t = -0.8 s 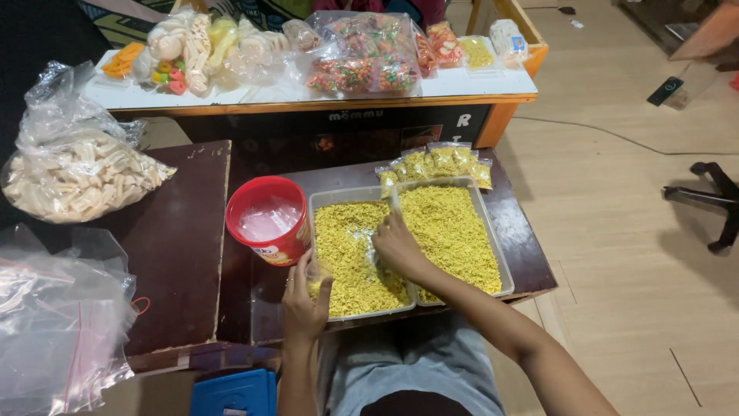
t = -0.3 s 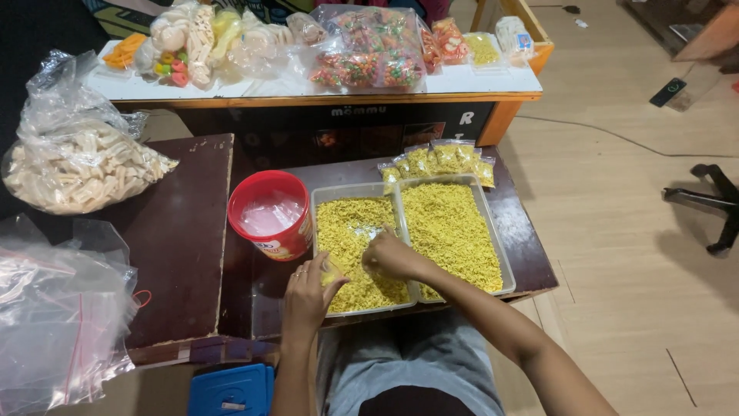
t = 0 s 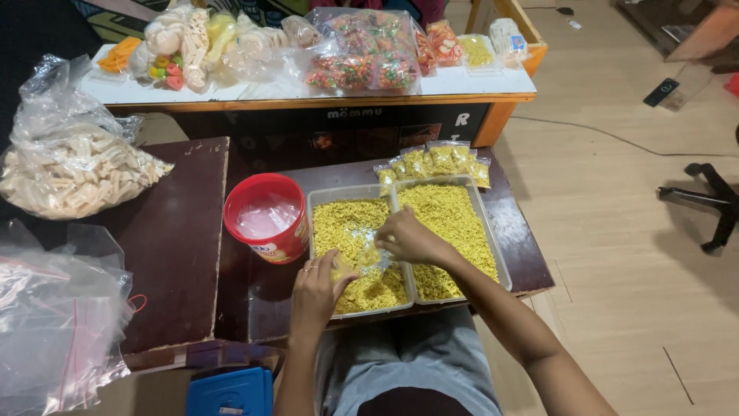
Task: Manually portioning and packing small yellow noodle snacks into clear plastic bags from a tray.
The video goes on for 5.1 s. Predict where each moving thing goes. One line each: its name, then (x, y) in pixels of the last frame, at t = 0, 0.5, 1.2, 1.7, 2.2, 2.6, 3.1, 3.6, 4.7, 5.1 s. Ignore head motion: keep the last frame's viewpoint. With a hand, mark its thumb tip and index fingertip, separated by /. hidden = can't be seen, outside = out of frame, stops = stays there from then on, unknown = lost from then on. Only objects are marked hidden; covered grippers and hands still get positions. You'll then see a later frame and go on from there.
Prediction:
small clear bag of yellow noodle snacks: (341, 269) (368, 257) (326, 267) (325, 276) (341, 273) (372, 263) (377, 260) (373, 262) (349, 274) (350, 275)
small clear plastic scoop: (371, 252) (379, 244) hidden hidden (383, 267) (387, 257) (388, 247) (383, 245) hidden hidden
left hand: (360, 278)/(336, 251) (384, 265)/(366, 243) (342, 271)/(325, 248) (340, 281)/(318, 257) (358, 281)/(338, 253) (384, 275)/(364, 250) (387, 264)/(373, 244) (385, 264)/(372, 239) (365, 283)/(343, 251) (366, 284)/(347, 253)
right hand: (374, 247)/(377, 246) (383, 239)/(387, 238) (395, 247)/(391, 245) (373, 282)/(375, 284) (378, 255)/(379, 257) (381, 246)/(387, 251) (387, 243)/(390, 244) (387, 239)/(383, 239) (392, 270)/(400, 272) (392, 289)/(400, 286)

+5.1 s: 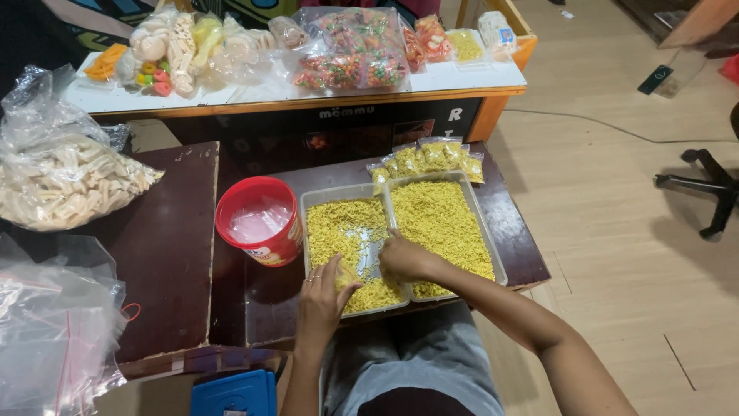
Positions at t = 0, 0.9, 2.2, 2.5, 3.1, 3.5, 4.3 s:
small clear bag of yellow noodle snacks: (344, 277) (363, 268) (339, 271) (338, 273) (360, 265) (364, 264) (363, 270)
left hand: (361, 286)/(340, 256) (374, 282)/(358, 256) (349, 278)/(334, 252) (350, 279)/(335, 253) (372, 279)/(347, 244) (373, 273)/(346, 239) (364, 270)/(364, 256)
right hand: (388, 289)/(395, 287) (372, 248)/(375, 250) (382, 267)/(382, 264) (369, 274)/(380, 278) (375, 244)/(376, 244) (379, 251)/(375, 248) (377, 250)/(373, 244)

